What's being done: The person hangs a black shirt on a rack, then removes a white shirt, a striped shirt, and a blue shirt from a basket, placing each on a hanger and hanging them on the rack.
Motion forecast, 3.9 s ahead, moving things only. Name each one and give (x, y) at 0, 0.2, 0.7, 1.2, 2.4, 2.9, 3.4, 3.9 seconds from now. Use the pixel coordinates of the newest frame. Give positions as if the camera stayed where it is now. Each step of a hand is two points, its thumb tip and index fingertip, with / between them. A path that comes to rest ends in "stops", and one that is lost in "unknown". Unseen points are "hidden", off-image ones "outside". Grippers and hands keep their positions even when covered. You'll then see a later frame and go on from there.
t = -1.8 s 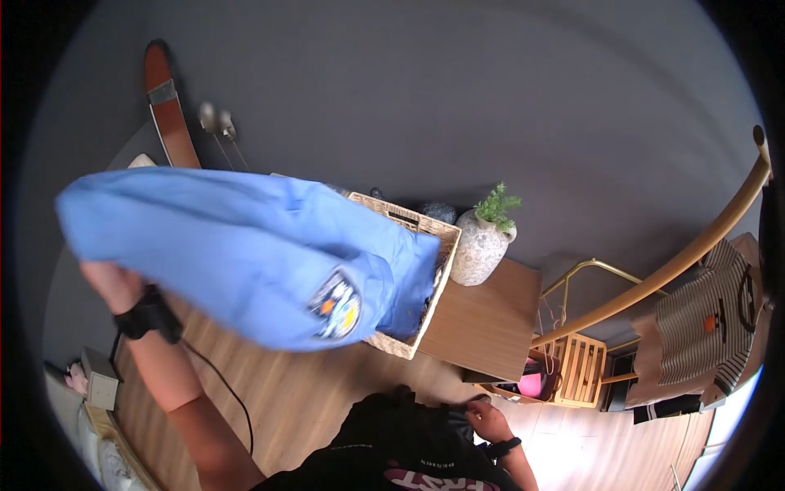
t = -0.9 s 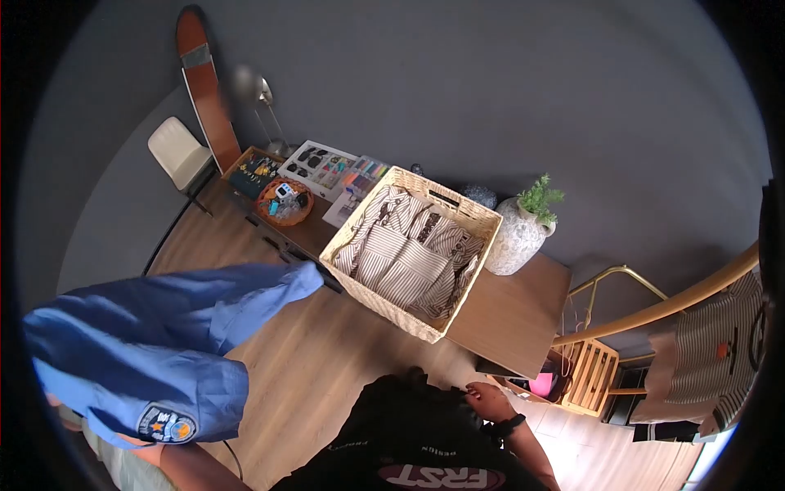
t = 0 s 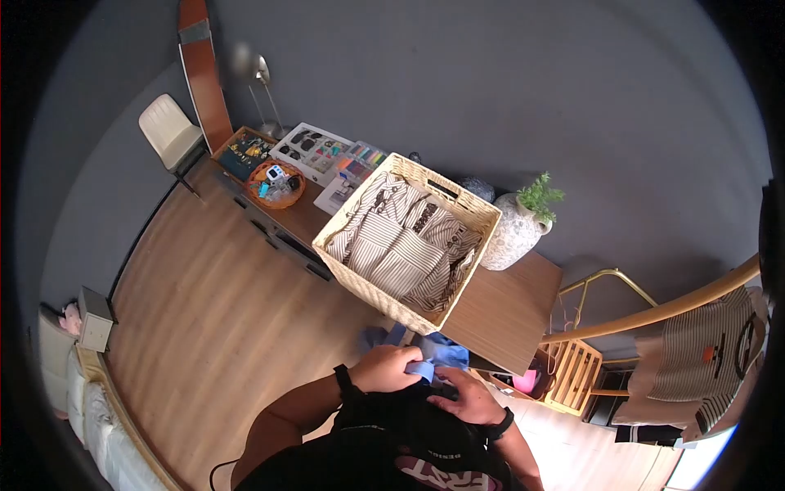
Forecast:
blue collared shirt: (429, 354) (443, 360) (426, 370) stops
left hand: (419, 375)/(417, 362) (438, 383)/(435, 370) (406, 352)/(401, 315) (415, 331)/(409, 312) (417, 326)/(413, 318) (417, 326)/(413, 317) (415, 326)/(416, 318) (416, 341)/(411, 297)
right hand: (432, 402)/(440, 372) (441, 389)/(446, 366) (469, 391)/(467, 377) (463, 390)/(462, 374) (463, 393)/(461, 379) stops

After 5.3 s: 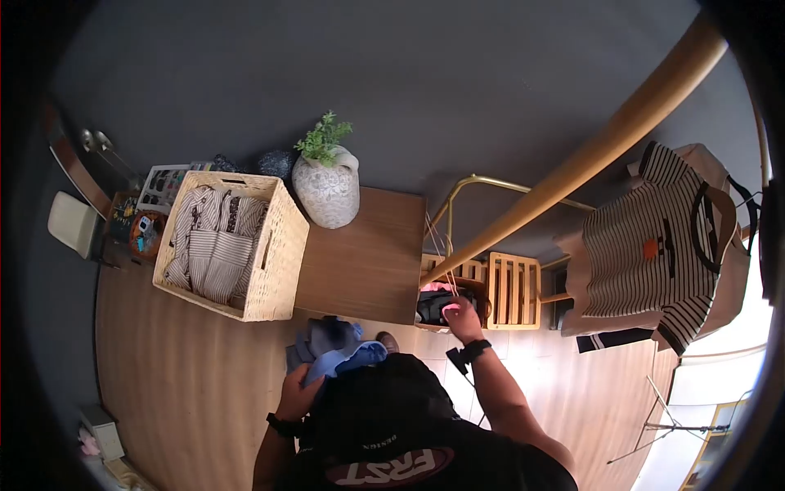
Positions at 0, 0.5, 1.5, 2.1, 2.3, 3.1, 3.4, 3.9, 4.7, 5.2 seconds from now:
blue collared shirt: (336, 354) (358, 368) (355, 353) (333, 358) (336, 362) (335, 372) (353, 361) (356, 366) (363, 375) (362, 380)
thin pink hanger: (440, 255) (444, 248) (517, 305) (445, 332) (410, 314) (374, 361) (384, 363) (385, 373) (395, 393) (402, 405)
left hand: (322, 377)/(319, 373) (335, 401)/(335, 401) (326, 366)/(324, 365) (306, 372)/(308, 377) (307, 374)/(309, 375) (288, 381)/(292, 363) (306, 368)/(305, 372) (317, 382)/(310, 391) (353, 387)/(332, 371) (357, 400)/(356, 390)
right hand: (446, 311)/(448, 302) (447, 291)/(454, 284) (511, 312)/(508, 314) (482, 316)/(479, 324) (447, 299)/(438, 312) (397, 329)/(386, 333) (413, 331)/(405, 320) (413, 338)/(410, 338) (394, 369)/(389, 366) (390, 385)/(381, 381)

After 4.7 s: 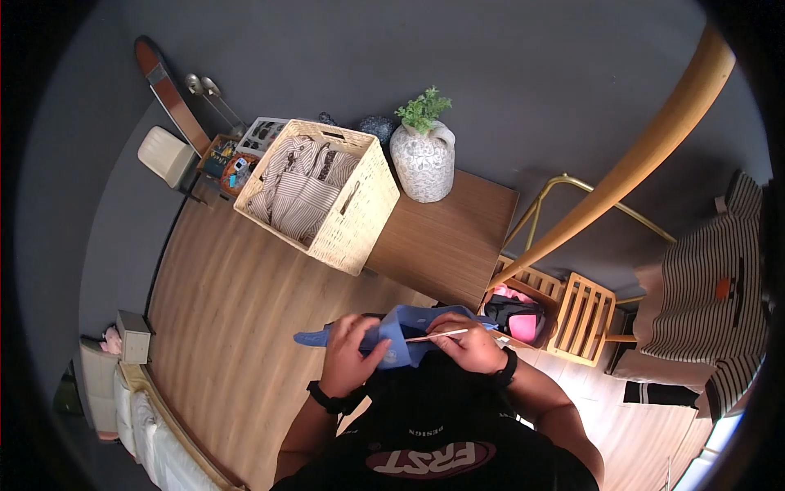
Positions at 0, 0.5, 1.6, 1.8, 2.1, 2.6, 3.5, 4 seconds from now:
blue collared shirt: (402, 335) (400, 342) (418, 325) (419, 326) (416, 321) (416, 324) (412, 333) (422, 306)
thin pink hanger: (417, 339) (419, 348) (412, 326) (415, 330) (406, 322) (407, 320) (417, 326) (436, 297)
left hand: (388, 343)/(374, 321) (388, 362)/(391, 352) (369, 349)/(369, 341) (374, 350)/(375, 341) (363, 341)/(363, 334) (362, 337)/(359, 330) (374, 340)/(371, 333) (357, 317)/(334, 290)
right hand: (435, 339)/(431, 336) (424, 353)/(417, 347) (494, 306)/(493, 286) (489, 313)/(481, 293) (492, 315)/(499, 280) (484, 325)/(482, 309) (467, 337)/(458, 323) (494, 317)/(488, 305)

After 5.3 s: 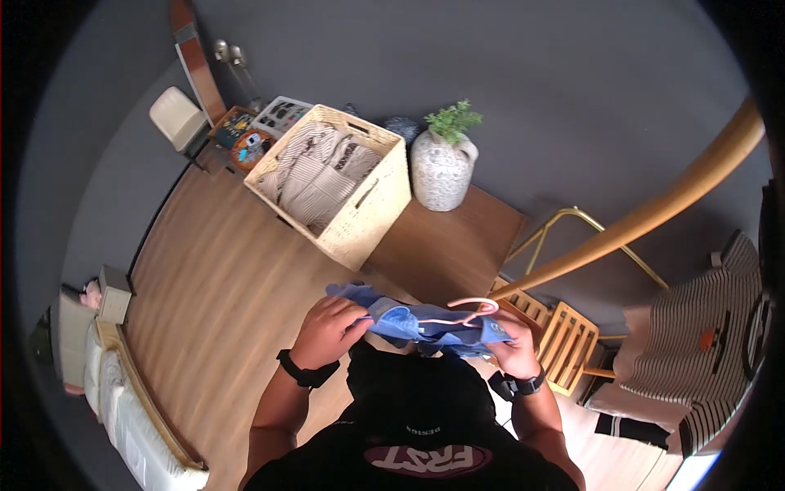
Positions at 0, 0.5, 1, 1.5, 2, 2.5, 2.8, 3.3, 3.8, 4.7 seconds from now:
blue collared shirt: (423, 327) (428, 324) (420, 322) (413, 329) (419, 325) (417, 315) (414, 325) (422, 330) (435, 322) (446, 325)
thin pink hanger: (444, 320) (444, 319) (441, 326) (437, 330) (436, 312) (417, 315) (421, 317) (415, 319) (439, 309) (441, 311)
left hand: (369, 327)/(363, 315) (380, 326)/(363, 320) (362, 332)/(350, 328) (357, 337)/(345, 334) (364, 330)/(350, 329) (342, 325)/(324, 326) (349, 329)/(332, 322) (380, 304)/(367, 303) (372, 323)/(378, 316) (384, 316)/(371, 310)
right hand: (480, 339)/(476, 328) (480, 337)/(479, 321) (488, 344)/(492, 297) (482, 334)/(480, 322) (498, 313)/(498, 303) (508, 311)/(512, 293) (490, 326)/(492, 316) (488, 332)/(493, 327) (498, 330)/(503, 320) (518, 322)/(515, 322)

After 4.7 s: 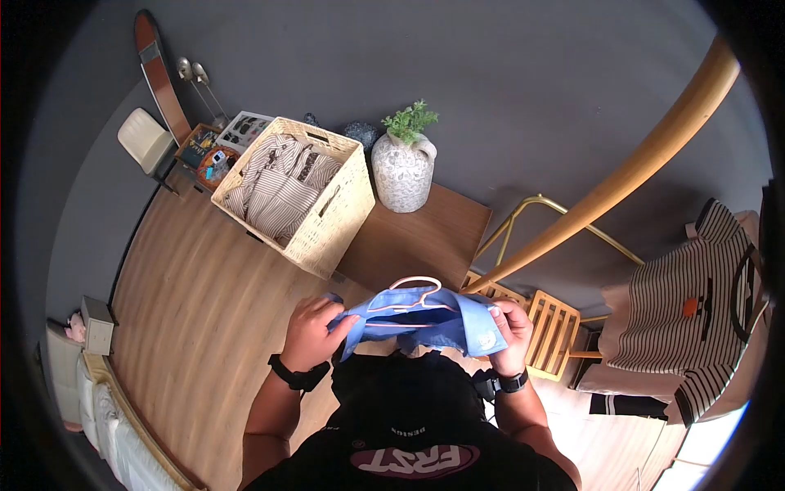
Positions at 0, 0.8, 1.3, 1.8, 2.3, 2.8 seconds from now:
blue collared shirt: (417, 323) (393, 325) (405, 327) (440, 329) (608, 368) (700, 345)
thin pink hanger: (411, 309) (398, 309) (400, 304) (457, 316) (679, 402) hidden
left hand: (355, 319)/(342, 315) (340, 318)/(323, 320) (347, 314)/(331, 313) (372, 309)/(368, 289) (327, 338)/(324, 334) (307, 334)/(307, 332)
right hand: (490, 313)/(487, 313) (473, 334)/(468, 322) (491, 328)/(492, 312) (516, 351)/(522, 348) (670, 477)/(663, 477) unknown

